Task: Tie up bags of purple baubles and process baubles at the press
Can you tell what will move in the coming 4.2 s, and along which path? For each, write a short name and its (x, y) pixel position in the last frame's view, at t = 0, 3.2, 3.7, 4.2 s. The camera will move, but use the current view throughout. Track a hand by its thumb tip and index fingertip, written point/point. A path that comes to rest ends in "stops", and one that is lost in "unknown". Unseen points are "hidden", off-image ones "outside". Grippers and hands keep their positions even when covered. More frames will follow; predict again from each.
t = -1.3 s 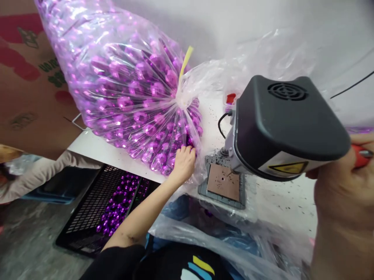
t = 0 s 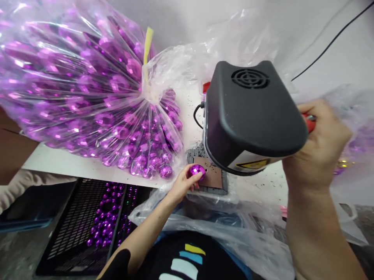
red press lever handle: (310, 123) (270, 195) hidden hidden
purple faceted bauble: (197, 172) (209, 169) stops
left hand: (202, 173)/(199, 167) (214, 175)/(211, 163) stops
right hand: (279, 113)/(277, 118) (253, 183)/(253, 179) unknown

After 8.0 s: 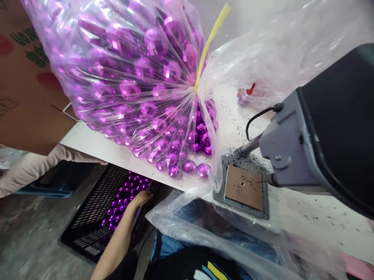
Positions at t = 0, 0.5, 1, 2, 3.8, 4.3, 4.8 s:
purple faceted bauble: (203, 170) (203, 170) (203, 167) (228, 178) (241, 183) stops

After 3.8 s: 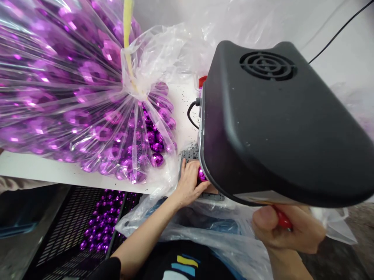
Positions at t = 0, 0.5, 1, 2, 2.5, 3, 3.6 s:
red press lever handle: (283, 219) (273, 215) hidden hidden hidden hidden (348, 126)
purple faceted bauble: hidden hidden hidden hidden (159, 155) (174, 178) (198, 173)
left hand: (210, 180)/(209, 169) (211, 181)/(209, 168) (210, 183)/(206, 168) (177, 247)/(189, 239) (162, 161)/(163, 154) (179, 190)/(176, 169) (204, 181)/(204, 167)

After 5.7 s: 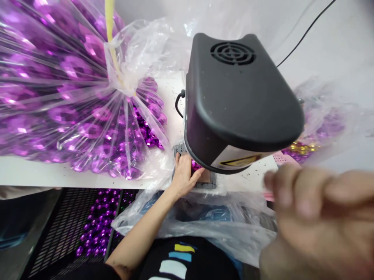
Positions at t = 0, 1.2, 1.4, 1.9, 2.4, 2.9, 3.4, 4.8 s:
red press lever handle: hidden (266, 194) (260, 194) (253, 192) (295, 162) (302, 105) hidden hidden
purple faceted bauble: (196, 165) (196, 164) (195, 164) (194, 168) (194, 166) (188, 206) hidden hidden
left hand: (202, 168)/(200, 160) (203, 170)/(200, 160) (203, 170)/(200, 162) (201, 170)/(199, 162) (202, 169)/(199, 160) (197, 217)/(192, 186) (132, 164)/(125, 151) (144, 162)/(137, 167)
right hand: (370, 221)/(325, 196) (241, 180)/(239, 173) (240, 180)/(239, 175) (237, 180)/(239, 184) (263, 155)/(257, 150) (277, 96)/(265, 109) (278, 98)/(266, 107) (276, 95)/(267, 108)

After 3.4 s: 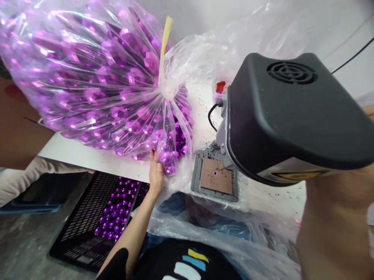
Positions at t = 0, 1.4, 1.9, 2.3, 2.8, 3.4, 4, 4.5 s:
purple faceted bauble: hidden hidden (176, 149) (205, 186) (209, 169) (217, 170) (207, 164) (219, 173)
left hand: (159, 161)/(153, 148) (171, 160)/(164, 164) (177, 158)/(180, 139) (197, 177)/(208, 172) (213, 174)/(210, 161) (222, 176)/(222, 163) (213, 167)/(209, 156) (224, 180)/(223, 170)
right hand: (339, 115)/(319, 123) (338, 112)/(321, 124) (336, 110)/(319, 125) (334, 112)/(320, 126) (346, 109)/(321, 126) (339, 111)/(324, 126) (352, 110)/(324, 128) (362, 109)/(322, 126)

